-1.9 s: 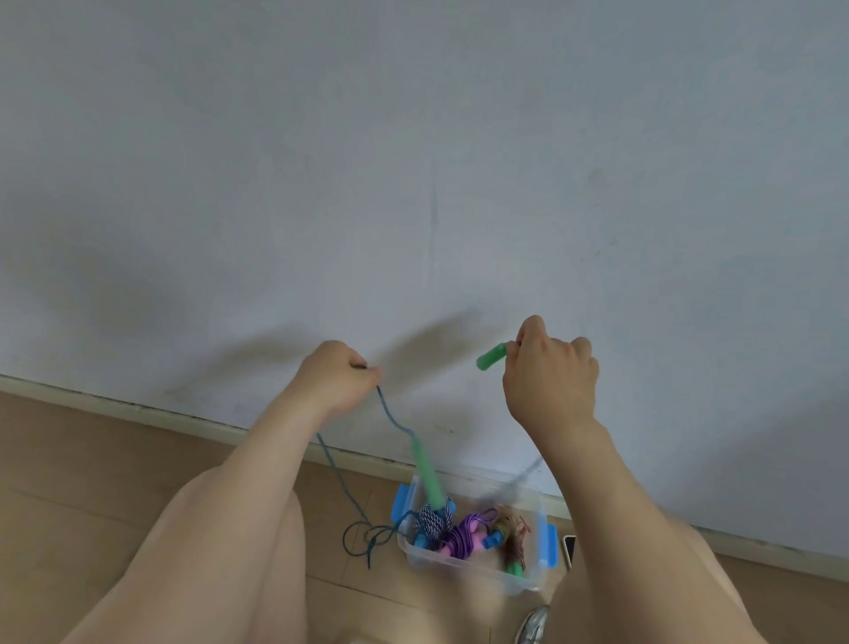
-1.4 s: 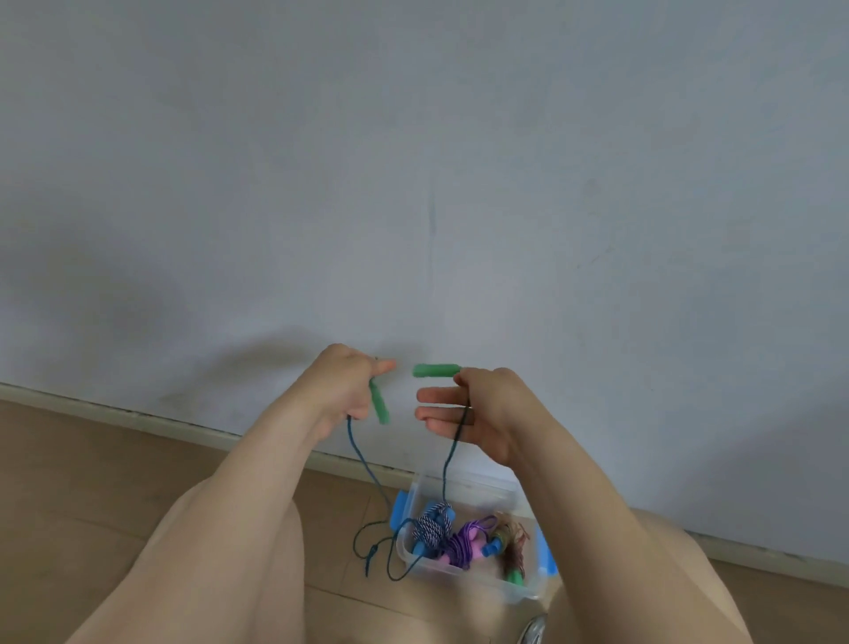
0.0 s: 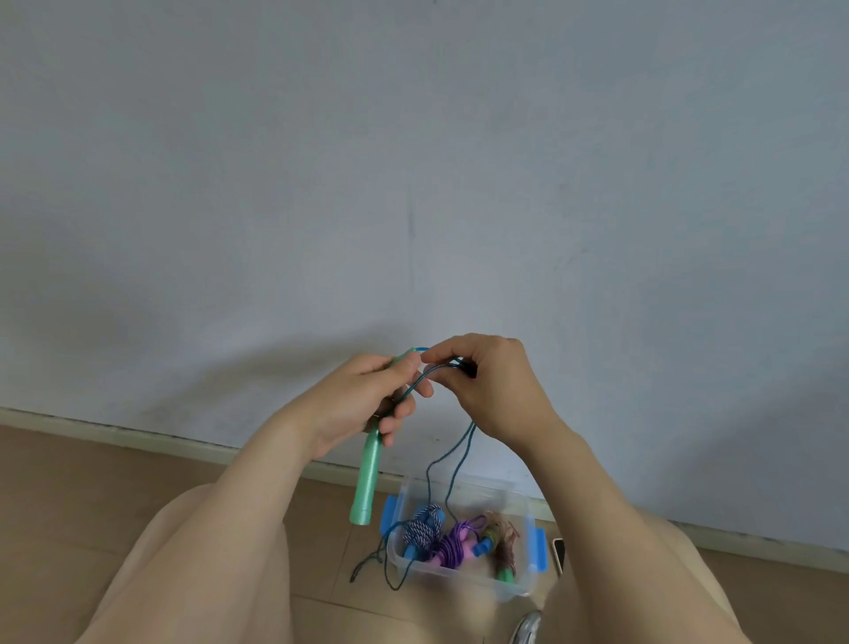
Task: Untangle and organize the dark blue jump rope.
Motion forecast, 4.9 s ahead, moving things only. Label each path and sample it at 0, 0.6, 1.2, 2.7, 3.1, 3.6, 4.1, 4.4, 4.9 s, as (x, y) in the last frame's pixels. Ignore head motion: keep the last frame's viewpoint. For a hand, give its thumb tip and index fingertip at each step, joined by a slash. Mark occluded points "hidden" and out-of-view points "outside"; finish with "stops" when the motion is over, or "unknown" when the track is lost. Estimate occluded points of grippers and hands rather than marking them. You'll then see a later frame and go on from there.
dark blue jump rope with green handles: (398, 392) (405, 394) (412, 388) (410, 383) (432, 415) (434, 360) (423, 409) (427, 411) (409, 383)
left hand: (420, 355)/(429, 396) (427, 384)/(428, 410) (423, 396)/(427, 412) (392, 392)/(389, 396) (428, 432)/(416, 433) (420, 378)/(417, 372) (405, 409)/(409, 415) (427, 392)/(409, 412) (373, 323)/(386, 378)
right hand: (434, 369)/(427, 359) (467, 377)/(433, 370) (448, 348)/(436, 375) (421, 424)/(413, 450) (438, 383)/(445, 386) (446, 376)/(436, 403) (433, 393)/(436, 397) (431, 384)/(425, 390) (419, 397)/(405, 414)

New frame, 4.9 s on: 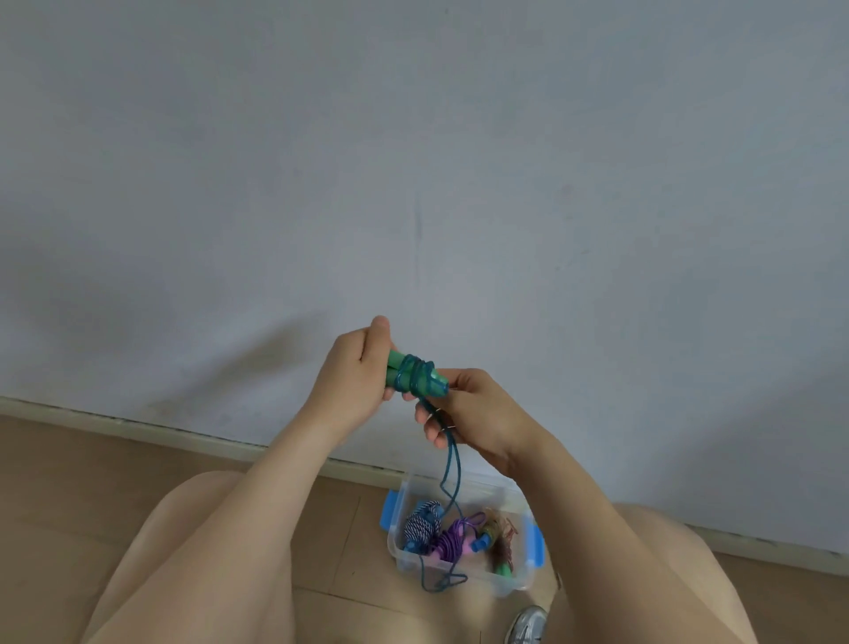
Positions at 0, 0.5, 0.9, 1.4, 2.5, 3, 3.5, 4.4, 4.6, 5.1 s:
dark blue jump rope with green handles: (415, 376) (388, 400) (410, 386) (390, 375) (412, 393) (416, 347) (430, 398) (410, 386) (409, 384) (382, 383)
left hand: (381, 317)/(394, 371) (388, 347)/(369, 375) (391, 326)/(390, 375) (380, 345)/(365, 363) (406, 357)/(392, 375) (393, 324)/(395, 348) (421, 371)/(412, 384) (406, 368)/(393, 375) (403, 387)/(404, 374) (389, 392)/(400, 372)
right hand: (424, 390)/(410, 405) (388, 402)/(405, 415) (417, 365)/(407, 369) (398, 384)/(394, 414) (435, 348)/(428, 377) (427, 375)/(413, 396) (440, 353)/(451, 379) (422, 399)/(444, 426) (411, 404)/(417, 431) (461, 390)/(454, 384)

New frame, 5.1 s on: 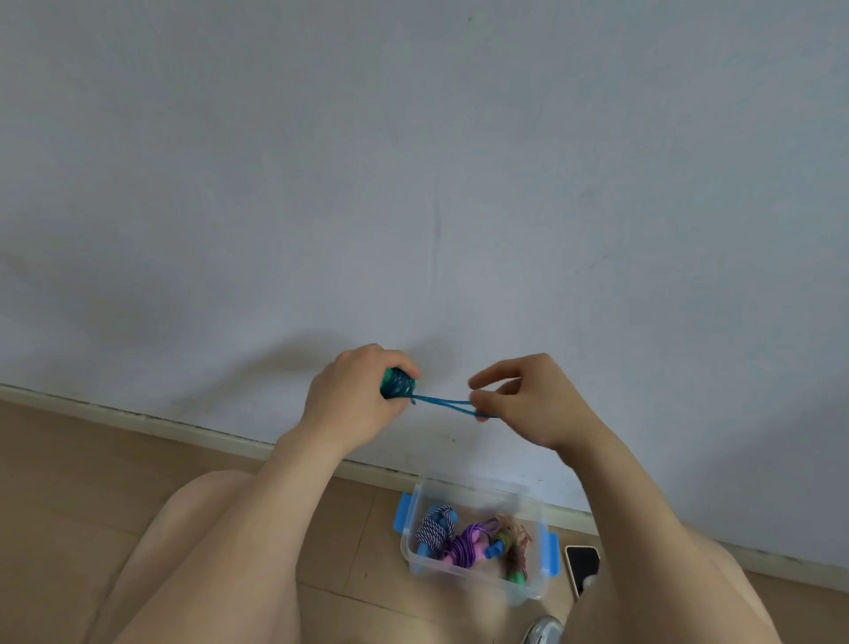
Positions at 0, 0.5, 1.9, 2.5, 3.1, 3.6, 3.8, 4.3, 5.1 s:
dark blue jump rope with green handles: (399, 385) (373, 382) (414, 402) (414, 408) (431, 373) (424, 383) (412, 383) (443, 428) (425, 407)
left hand: (406, 394)/(417, 374) (360, 382)/(370, 363) (437, 434)/(442, 408) (442, 439)/(432, 405) (428, 338)/(428, 366) (430, 356)/(405, 364) (433, 379)/(430, 365) (472, 459)/(469, 430) (445, 393)/(441, 387)
right hand: (478, 393)/(471, 387) (511, 386)/(497, 356) (427, 411)/(426, 352) (439, 407)/(465, 429) (450, 367)/(449, 393) (433, 419)/(431, 432) (464, 399)/(445, 394) (490, 365)/(487, 343) (452, 373)/(433, 375)

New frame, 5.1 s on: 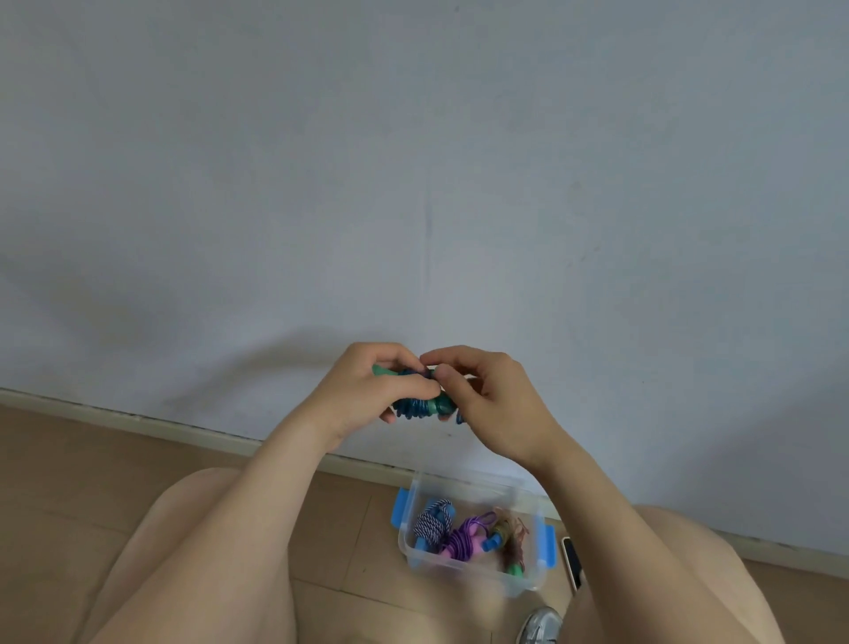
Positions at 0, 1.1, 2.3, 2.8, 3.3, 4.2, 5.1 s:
dark blue jump rope with green handles: (418, 401) (433, 374) (417, 376) (416, 375) (416, 386) (417, 392) (449, 373)
left hand: (437, 386)/(434, 380) (428, 335)/(446, 355) (422, 343)/(434, 359) (414, 337)/(433, 361) (421, 338)/(434, 360) (423, 354)/(433, 366) (418, 349)/(419, 385)
right hand: (444, 367)/(425, 368) (456, 339)/(457, 350) (444, 384)/(452, 389) (438, 370)/(462, 394) (440, 359)/(460, 396) (428, 364)/(443, 388) (435, 377)/(435, 352)

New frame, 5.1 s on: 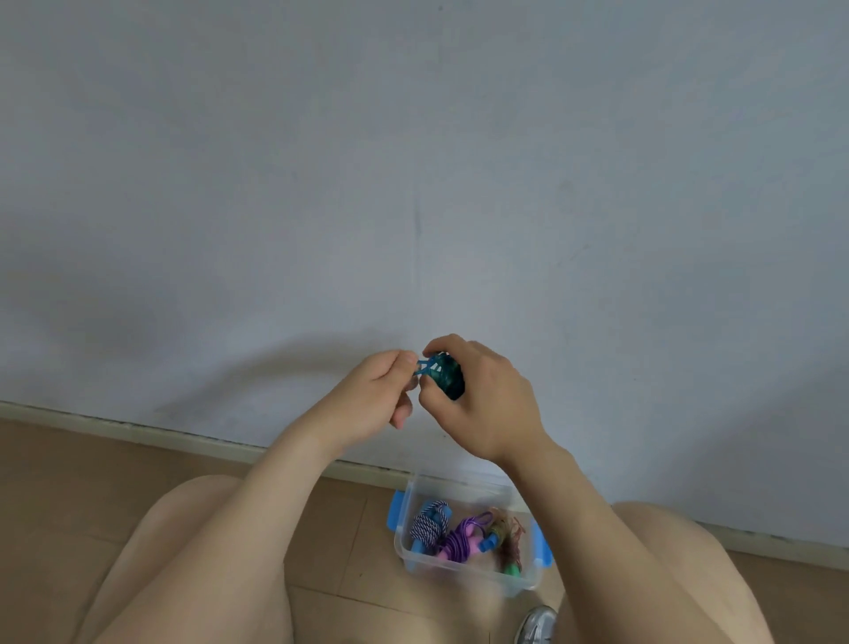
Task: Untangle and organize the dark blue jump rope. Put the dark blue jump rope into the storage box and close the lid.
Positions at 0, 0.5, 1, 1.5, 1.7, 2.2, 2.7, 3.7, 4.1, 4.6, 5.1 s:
dark blue jump rope with green handles: (442, 374) (441, 402) (462, 448) (483, 547) stops
clear plastic lid with blue handle: hidden outside outside outside outside outside outside (455, 481) (455, 458) (462, 457) (466, 462)
left hand: (409, 351)/(410, 387) (424, 381)/(422, 406) (419, 435)/(429, 429) (417, 492)/(423, 501) (411, 500)/(411, 514) (379, 609)/(387, 609) (348, 616)/(359, 624) (391, 548)/(398, 521) (397, 534)/(395, 518) (405, 537)/(398, 534) (406, 539)/(402, 522)
right hand: (426, 379)/(426, 354) (431, 409)/(444, 403) (453, 475)/(462, 439) (527, 517)/(508, 478) (514, 535)/(500, 523) outside outside (456, 537)/(455, 507) (443, 527)/(448, 505) (476, 507)/(482, 506) (522, 517)/(548, 541)

